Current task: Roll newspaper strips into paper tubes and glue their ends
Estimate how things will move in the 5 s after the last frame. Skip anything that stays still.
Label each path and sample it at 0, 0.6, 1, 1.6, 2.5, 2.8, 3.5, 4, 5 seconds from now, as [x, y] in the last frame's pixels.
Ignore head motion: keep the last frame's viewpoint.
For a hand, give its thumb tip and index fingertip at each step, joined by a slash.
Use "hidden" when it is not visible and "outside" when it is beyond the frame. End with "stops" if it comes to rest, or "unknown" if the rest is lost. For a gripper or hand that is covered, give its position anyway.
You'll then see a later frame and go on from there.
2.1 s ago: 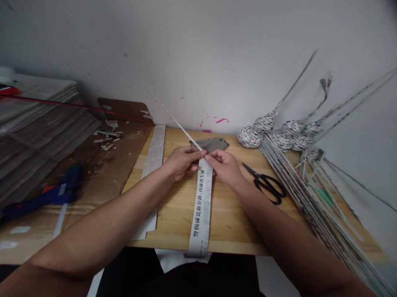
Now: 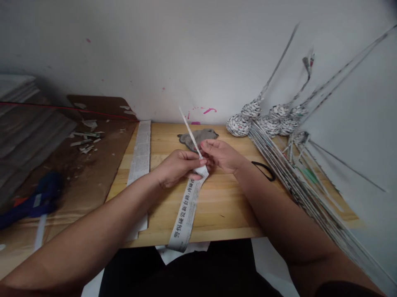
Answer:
newspaper strip partly rolled into a tube: [202, 168] [191, 154] [193, 157] [203, 171] [203, 166] [203, 167] [204, 168] stops
gray cloth: [198, 137] [198, 137] [198, 137] [198, 137] [196, 142] [201, 144] [195, 151] stops
left hand: [209, 162]/[209, 163] [193, 147]/[197, 147] [195, 149]/[200, 150] [212, 169]/[212, 171] [209, 160]/[213, 163] [210, 161]/[212, 166] [212, 167]/[214, 171] [213, 171]/[215, 174] [211, 169]/[215, 174]
right hand: [200, 144]/[199, 152] [193, 154]/[196, 155] [201, 143]/[202, 151] [199, 153]/[199, 159] [202, 143]/[203, 145] [202, 140]/[203, 146] [203, 152]/[196, 158] [202, 154]/[201, 160] [199, 155]/[204, 160]

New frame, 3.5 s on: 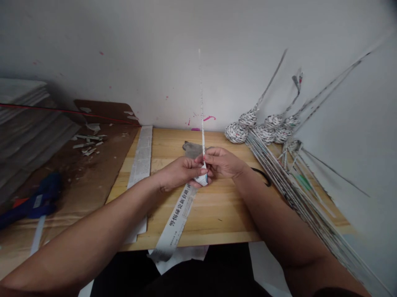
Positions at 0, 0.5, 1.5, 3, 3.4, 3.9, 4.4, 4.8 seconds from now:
newspaper strip partly rolled into a tube: [203, 172] [204, 174] [203, 175] [196, 148] [197, 146] [184, 140] [178, 135] [176, 135]
left hand: [211, 171]/[213, 175] [211, 175]/[214, 178] [210, 173]/[214, 178] [124, 112]/[134, 105] [187, 137]/[187, 153] [190, 141]/[189, 140] [181, 135]/[181, 137] [180, 134]/[178, 137]
right hand: [203, 157]/[196, 162] [201, 159]/[201, 164] [199, 160]/[204, 165] [203, 142]/[208, 145] [197, 147]/[203, 148] [192, 136]/[198, 139] [186, 139]/[188, 142] [179, 149]/[178, 145]

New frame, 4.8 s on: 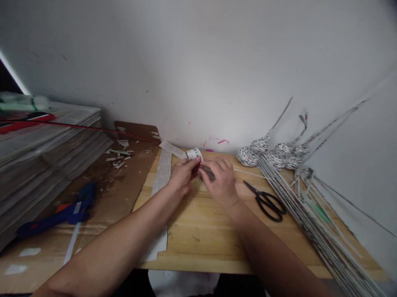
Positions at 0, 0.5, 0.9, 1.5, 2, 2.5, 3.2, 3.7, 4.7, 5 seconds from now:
newspaper strip partly rolled into a tube: [198, 158] [203, 159] [206, 159] [204, 160] [204, 161] [201, 158] [202, 158] [199, 159] [195, 157] [194, 157]
left hand: [202, 157]/[200, 158] [207, 162]/[199, 159] [209, 163]/[203, 159] [209, 165]/[204, 165] [206, 165]/[200, 164] [202, 159]/[197, 163] [206, 160]/[201, 163] [202, 160]/[200, 162] [197, 158]/[198, 158] [196, 158]/[198, 158]
right hand: [201, 170]/[200, 167] [209, 164]/[207, 164] [210, 164]/[209, 163] [210, 166]/[207, 165] [210, 165]/[208, 165] [208, 166]/[208, 165] [208, 166]/[207, 167] [207, 167]/[205, 168] [205, 169]/[204, 169] [204, 170]/[204, 170]

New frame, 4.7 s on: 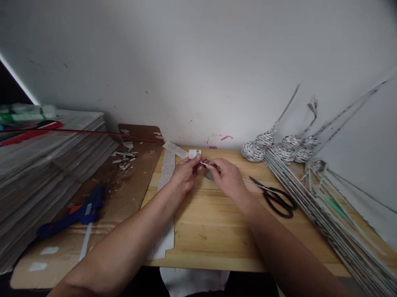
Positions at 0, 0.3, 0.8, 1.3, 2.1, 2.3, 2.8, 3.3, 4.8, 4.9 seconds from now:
left hand: [200, 156]/[201, 155] [199, 156]/[200, 156] [198, 156]/[199, 155] [199, 156]/[201, 156] [197, 155]/[201, 155] [197, 154]/[200, 155] [197, 155]/[201, 155] [196, 154]/[199, 153] [192, 153]/[196, 151] [193, 152]/[197, 152]

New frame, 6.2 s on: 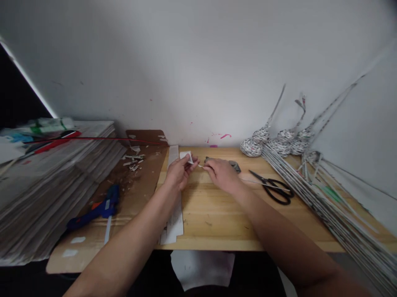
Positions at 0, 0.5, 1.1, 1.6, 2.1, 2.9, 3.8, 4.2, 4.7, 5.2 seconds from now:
newspaper strip partly rolled into a tube: [189, 160] [195, 162] [197, 158] [197, 160] stops
left hand: [188, 156]/[191, 155] [196, 161]/[198, 159] [193, 160]/[194, 162] [200, 166]/[197, 165] [200, 167]/[197, 164] [197, 169]/[195, 164] [191, 164]/[191, 164] [191, 165]/[191, 165] [192, 164]/[194, 163] [196, 162]/[192, 164]
right hand: [204, 167]/[205, 169] [195, 167]/[194, 170] [200, 164]/[199, 167] [201, 165]/[199, 166] [201, 166]/[199, 165] [201, 169]/[195, 167] [198, 172]/[194, 168] [197, 170]/[196, 170] [198, 167]/[197, 167] [197, 168]/[199, 167]

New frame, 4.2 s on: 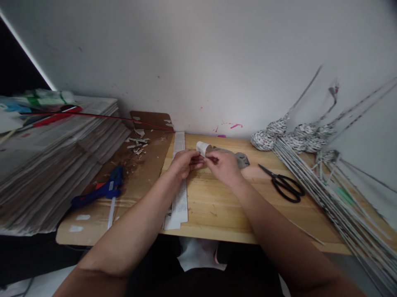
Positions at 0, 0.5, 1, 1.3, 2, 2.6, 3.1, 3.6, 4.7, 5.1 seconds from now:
left hand: [200, 153]/[200, 153] [201, 153]/[203, 151] [205, 151]/[201, 152] [206, 151]/[203, 152] [205, 150]/[200, 152] [207, 151]/[202, 154] [202, 147]/[201, 151] [210, 154]/[205, 156] [201, 149]/[199, 148] [202, 148]/[197, 152]

